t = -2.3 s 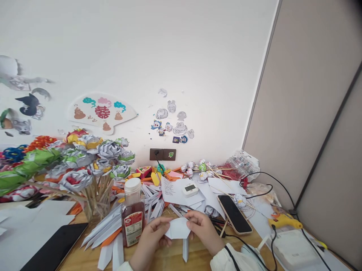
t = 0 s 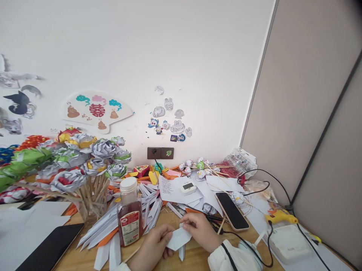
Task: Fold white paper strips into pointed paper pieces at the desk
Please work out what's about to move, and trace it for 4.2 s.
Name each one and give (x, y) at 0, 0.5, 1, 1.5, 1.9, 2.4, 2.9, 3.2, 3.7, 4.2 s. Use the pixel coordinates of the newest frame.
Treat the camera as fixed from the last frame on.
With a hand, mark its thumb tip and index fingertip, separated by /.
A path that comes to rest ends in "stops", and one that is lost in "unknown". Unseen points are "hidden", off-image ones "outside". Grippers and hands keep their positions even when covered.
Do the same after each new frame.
white folded paper piece: (179, 239) (179, 239) (175, 239) (176, 231) (177, 225) (177, 226) (176, 228) (178, 230) (175, 232) (177, 236)
left hand: (178, 229)/(177, 238) (180, 233)/(177, 242) (177, 230)/(174, 234) (173, 222)/(170, 227) (174, 225)/(174, 223) (172, 223)/(175, 221) (172, 220)/(172, 230) (175, 225)/(174, 233) (178, 228)/(176, 235) (178, 227)/(176, 238)
right hand: (186, 226)/(179, 224) (184, 222)/(180, 219) (180, 222)/(180, 223) (180, 227)/(178, 225) (184, 220)/(182, 220) (183, 221)/(180, 219) (183, 222)/(181, 222) (185, 221)/(180, 224) (180, 228)/(178, 228) (180, 229)/(178, 231)

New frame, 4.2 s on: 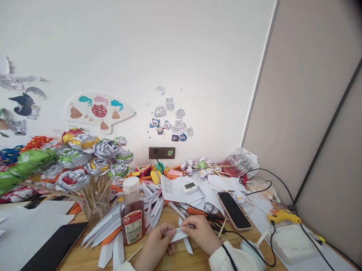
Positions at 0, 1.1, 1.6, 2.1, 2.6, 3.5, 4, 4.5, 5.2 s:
white folded paper piece: (179, 235) (177, 229) (178, 227) (180, 223) (180, 224) (179, 221) (179, 222) (180, 223) (181, 224)
left hand: (180, 227)/(178, 237) (178, 230)/(177, 227) (179, 229)/(175, 223) (177, 224)/(172, 224) (175, 223)/(172, 228) (176, 224)/(174, 235) (177, 223)/(173, 236) (178, 225)/(175, 236) (177, 223)/(177, 235)
right hand: (182, 228)/(180, 230) (182, 227)/(179, 226) (182, 228)/(182, 218) (185, 223)/(185, 215) (186, 225)/(184, 217) (187, 216)/(186, 218) (187, 214)/(188, 218) (188, 214)/(187, 221) (188, 213)/(190, 224)

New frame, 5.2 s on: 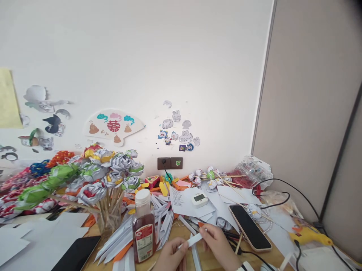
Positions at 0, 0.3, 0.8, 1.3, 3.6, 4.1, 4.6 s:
white folded paper piece: (193, 240) (193, 227) hidden hidden hidden hidden hidden
left hand: (189, 239)/(189, 253) (187, 237)/(186, 242) (180, 248)/(186, 231) (182, 255)/(192, 241) (179, 261)/(192, 244) (179, 259)/(192, 244) (188, 247)/(192, 237)
right hand: (200, 227)/(203, 240) (203, 219)/(203, 231) (174, 238)/(168, 232) (196, 223)/(189, 212) (208, 190)/(206, 194) (211, 182)/(210, 185) (219, 184)/(216, 186)

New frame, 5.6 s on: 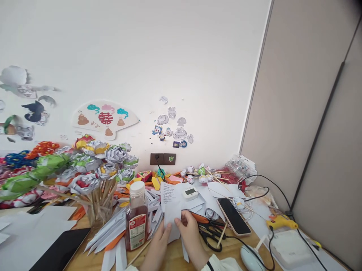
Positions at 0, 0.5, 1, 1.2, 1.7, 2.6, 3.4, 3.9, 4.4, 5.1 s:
left hand: (174, 223)/(175, 215) (172, 233)/(172, 217) (170, 226)/(168, 212) (169, 225)/(168, 212) (173, 226)/(174, 215) (179, 226)/(178, 235) (178, 227)/(178, 239) (178, 227)/(175, 239) (177, 226)/(175, 239) (176, 226)/(176, 235)
right hand: (177, 219)/(177, 220) (184, 211)/(182, 219) (180, 214)/(179, 225) (177, 217)/(178, 229) (177, 219)/(174, 230) (181, 212)/(177, 216) (182, 211)/(180, 218) (181, 212)/(178, 219) unknown

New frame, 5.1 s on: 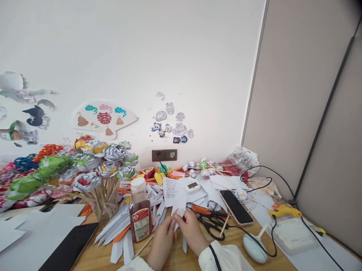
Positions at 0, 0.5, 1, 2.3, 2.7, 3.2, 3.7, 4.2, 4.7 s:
white paper strip: (179, 213) (181, 212) (180, 213) (183, 206) (179, 206) (179, 208) (179, 208) (179, 207) (177, 210)

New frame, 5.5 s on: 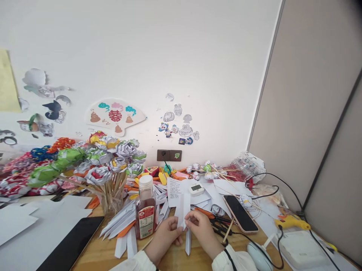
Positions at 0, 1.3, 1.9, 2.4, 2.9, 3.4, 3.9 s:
white paper strip: (183, 211) (183, 212) (187, 229) (188, 238) (188, 240) stops
left hand: (187, 227)/(184, 228) (184, 225)/(183, 225) (183, 218)/(180, 223) (184, 219)/(181, 231) (182, 218)/(180, 227) (182, 217)/(180, 227) (183, 220)/(181, 229)
right hand: (187, 222)/(185, 221) (193, 213)/(190, 205) (188, 222)/(184, 218) (187, 222)/(183, 218) (188, 223)/(180, 218) (188, 225)/(181, 225) (186, 222)/(184, 225)

